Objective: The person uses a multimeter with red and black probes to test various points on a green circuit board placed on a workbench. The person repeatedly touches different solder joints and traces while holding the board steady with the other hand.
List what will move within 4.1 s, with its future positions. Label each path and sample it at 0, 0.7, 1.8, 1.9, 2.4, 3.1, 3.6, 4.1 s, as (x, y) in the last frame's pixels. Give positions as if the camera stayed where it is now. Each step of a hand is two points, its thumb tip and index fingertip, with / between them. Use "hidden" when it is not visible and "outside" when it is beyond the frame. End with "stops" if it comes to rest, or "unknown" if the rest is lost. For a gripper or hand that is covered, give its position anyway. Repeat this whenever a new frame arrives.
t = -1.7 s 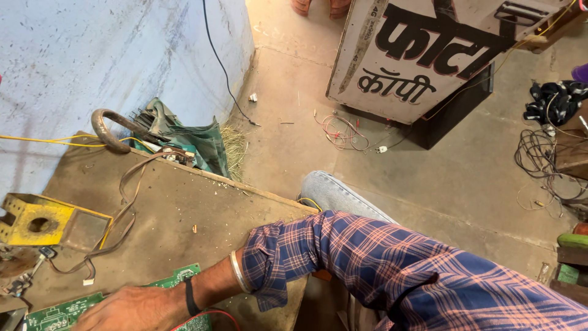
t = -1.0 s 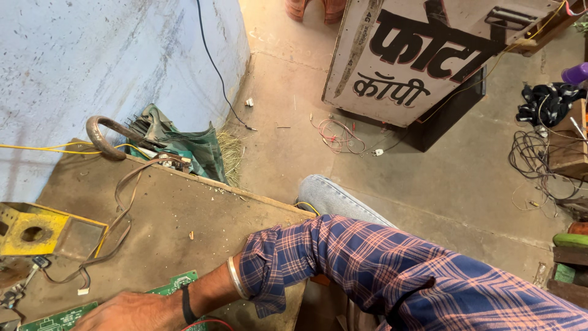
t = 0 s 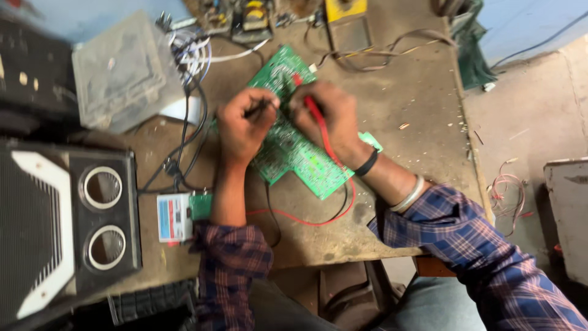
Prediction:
red test probe: (311, 104) (323, 92) (303, 107) stops
black test probe: (259, 109) hidden (242, 81) stops
left hand: (272, 103)/(271, 101) (228, 87)/(228, 79) (249, 81)/(250, 67) (248, 81)/(249, 68) (247, 81)/(250, 75) stops
right hand: (301, 103)/(302, 98) (311, 81)/(314, 71) (294, 110)/(296, 101) stops

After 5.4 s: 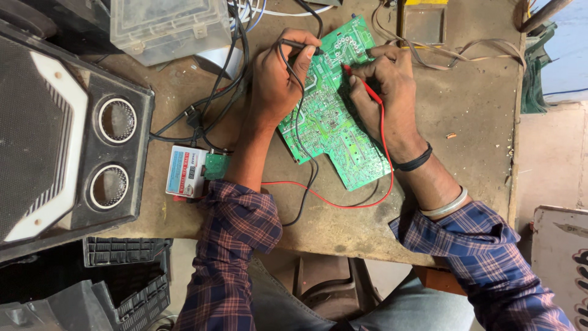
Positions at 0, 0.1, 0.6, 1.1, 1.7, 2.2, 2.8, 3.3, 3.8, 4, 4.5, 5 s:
red test probe: (364, 85) (364, 84) (381, 81) (380, 78) (380, 77) (379, 76) (381, 76) (381, 77) (379, 76) (378, 77) stops
right hand: (356, 82)/(358, 74) (356, 82)/(358, 74) (372, 70)/(379, 67) (372, 68)/(379, 68) (372, 67)/(378, 69) (372, 66)/(377, 69) (373, 65)/(379, 67) (372, 65)/(378, 66) (370, 65)/(376, 66) (370, 66)/(376, 67) (369, 67)/(376, 69) (367, 71)/(373, 70)

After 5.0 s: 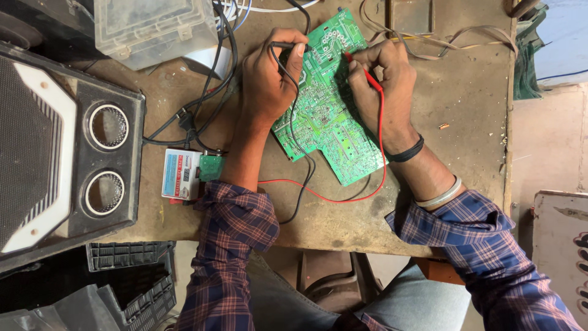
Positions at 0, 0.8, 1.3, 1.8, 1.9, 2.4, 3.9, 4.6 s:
red test probe: (366, 74) (369, 69) (368, 70) (368, 70) (367, 69) (366, 67) (365, 66) (350, 61)
right hand: (356, 64)/(362, 63) (361, 59)/(366, 60) (359, 60)/(365, 60) (358, 62)/(363, 58) (358, 61)/(362, 58) (357, 59)/(361, 52) (358, 61)/(355, 50) (345, 66)/(344, 50)

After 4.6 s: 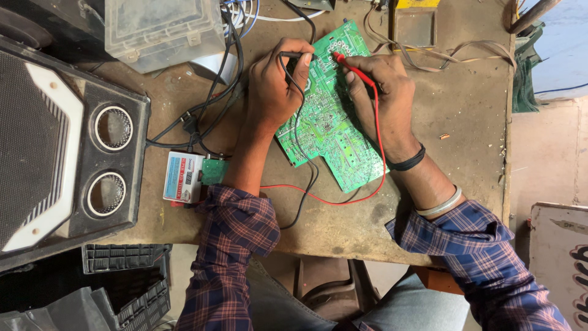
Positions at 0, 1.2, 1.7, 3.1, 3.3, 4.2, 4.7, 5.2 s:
red test probe: (355, 71) (350, 70) (350, 71) (360, 65) (358, 67) (363, 67) (373, 64) (369, 68)
right hand: (349, 76)/(349, 60) (346, 75)/(342, 64) (348, 74)/(343, 63) (356, 70)/(352, 56) (355, 71)/(352, 57) (360, 70)/(357, 58) (366, 64)/(366, 52) (365, 70)/(358, 57)

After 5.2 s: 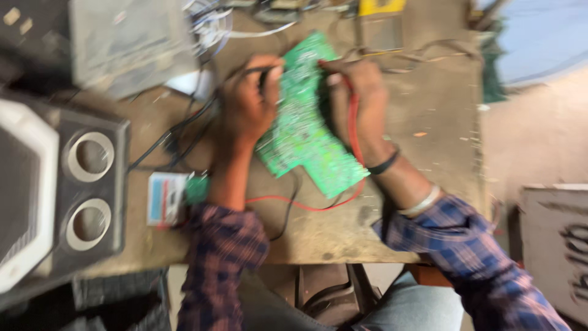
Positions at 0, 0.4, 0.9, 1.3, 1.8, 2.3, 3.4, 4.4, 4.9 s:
red test probe: (338, 75) (327, 85) (322, 82) (323, 80) (323, 81) (321, 80) (392, 172) (396, 186) (400, 189)
black test probe: (261, 70) (257, 75) (254, 74) (254, 73) (251, 75) (251, 73) (297, 132) (291, 134) (280, 148)
large green circuit board: (305, 123) (305, 123) (305, 123) (305, 123) (305, 123) (305, 123) (341, 197) (346, 184) (341, 182)
left hand: (274, 68)/(274, 65) (268, 70)/(265, 66) (265, 69)/(260, 69) (264, 70)/(259, 69) (262, 69)/(257, 70) (261, 70)/(256, 68) (317, 119)/(312, 112) (303, 129)/(300, 124) (296, 136)/(288, 133)
right hand: (334, 77)/(327, 66) (322, 85)/(320, 67) (318, 86)/(317, 69) (317, 85)/(316, 69) (318, 85)/(316, 69) (317, 87)/(314, 71) (378, 168)/(376, 147) (395, 182)/(388, 170) (391, 183)/(389, 177)

